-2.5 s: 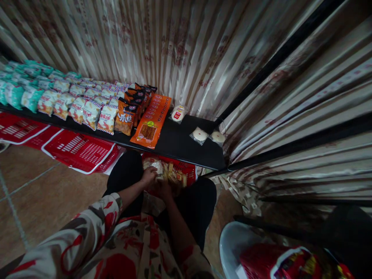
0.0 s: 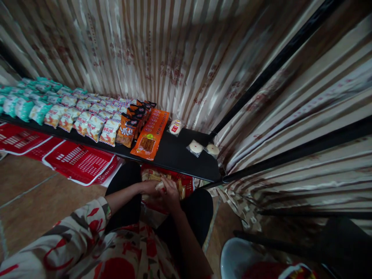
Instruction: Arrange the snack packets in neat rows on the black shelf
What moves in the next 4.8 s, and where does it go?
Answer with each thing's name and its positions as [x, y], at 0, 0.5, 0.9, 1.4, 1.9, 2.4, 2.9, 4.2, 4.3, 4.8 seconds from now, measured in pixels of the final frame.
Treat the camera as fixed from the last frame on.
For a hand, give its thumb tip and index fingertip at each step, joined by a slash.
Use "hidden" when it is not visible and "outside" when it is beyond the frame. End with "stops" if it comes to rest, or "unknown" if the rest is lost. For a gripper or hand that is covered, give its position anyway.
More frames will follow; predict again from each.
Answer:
round white rice cracker packet with red label: [161, 186] [162, 187] [163, 181] [170, 171] [174, 158] [174, 145] [176, 137] [177, 128] stops
left hand: [158, 195]/[161, 193] [159, 188]/[160, 186] [162, 178]/[161, 176] [167, 172]/[165, 173] [169, 157]/[169, 156] [170, 148]/[171, 141] [173, 141]/[172, 132] [174, 136]/[174, 129] stops
right hand: [160, 189]/[160, 178] [164, 187]/[164, 186] [170, 180]/[169, 181] [175, 174]/[176, 173] [179, 160]/[177, 162] [178, 147]/[177, 149] [180, 138]/[179, 140] [180, 131]/[179, 131] stops

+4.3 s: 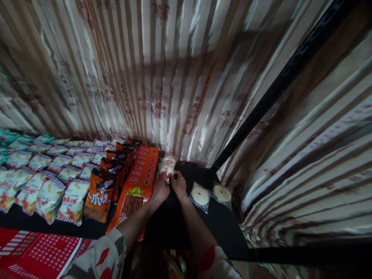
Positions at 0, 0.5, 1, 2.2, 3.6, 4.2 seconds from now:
left hand: [166, 184]/[165, 173] [165, 183]/[164, 172] [166, 186]/[165, 173] [166, 188]/[166, 175] [164, 171]/[162, 163] [166, 176]/[166, 167]
right hand: [173, 175]/[173, 174] [171, 172]/[171, 171] [172, 175]/[171, 173] [172, 163]/[172, 161] [169, 172]/[175, 166] [169, 173]/[177, 166]

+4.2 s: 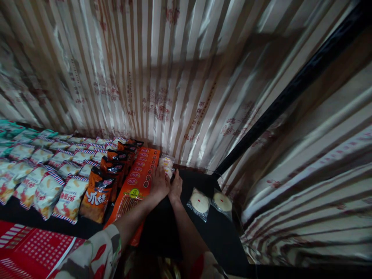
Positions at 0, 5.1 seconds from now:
round white rice cracker packet with red label: [167, 170] [162, 178]
left hand: [165, 179]/[165, 170] outside
right hand: [168, 176]/[177, 170] outside

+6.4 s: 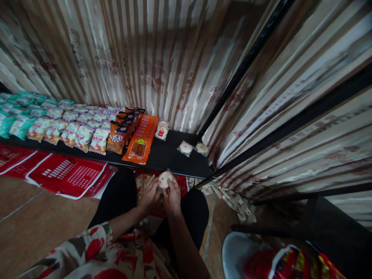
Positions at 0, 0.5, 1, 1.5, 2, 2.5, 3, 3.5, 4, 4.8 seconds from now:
round white rice cracker packet with red label: [164, 180] [162, 173] [162, 178] [159, 186] [163, 174] [163, 162] [164, 154] [163, 149] [161, 144] [162, 135]
left hand: [158, 191]/[162, 184] [157, 178]/[159, 177] unknown
right hand: [169, 179]/[170, 176] [168, 178]/[168, 175] [165, 180]/[167, 172] [161, 183]/[162, 178] [166, 173]/[166, 171] [166, 162]/[167, 162] [167, 157]/[167, 156] [166, 151]/[166, 150] [165, 146]/[165, 146] [165, 138]/[167, 137]

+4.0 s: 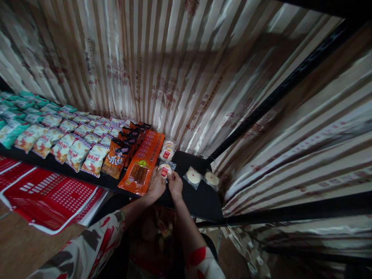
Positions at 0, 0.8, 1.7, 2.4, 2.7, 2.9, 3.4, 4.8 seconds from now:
round white rice cracker packet with red label: [165, 170] [166, 159] stops
left hand: [161, 179]/[162, 169] [164, 176]/[166, 164] [167, 173]/[167, 161] stops
right hand: [169, 174]/[169, 173] [170, 163]/[172, 161] [171, 160]/[172, 156] [171, 158]/[172, 154] [170, 157]/[174, 153] [170, 156]/[173, 152] [170, 155]/[173, 152] [174, 147]/[175, 146]

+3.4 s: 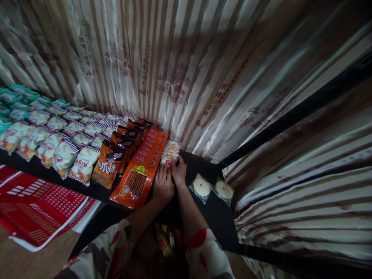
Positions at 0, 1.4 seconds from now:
right hand: [174, 160]/[177, 155] [178, 150]/[180, 148]

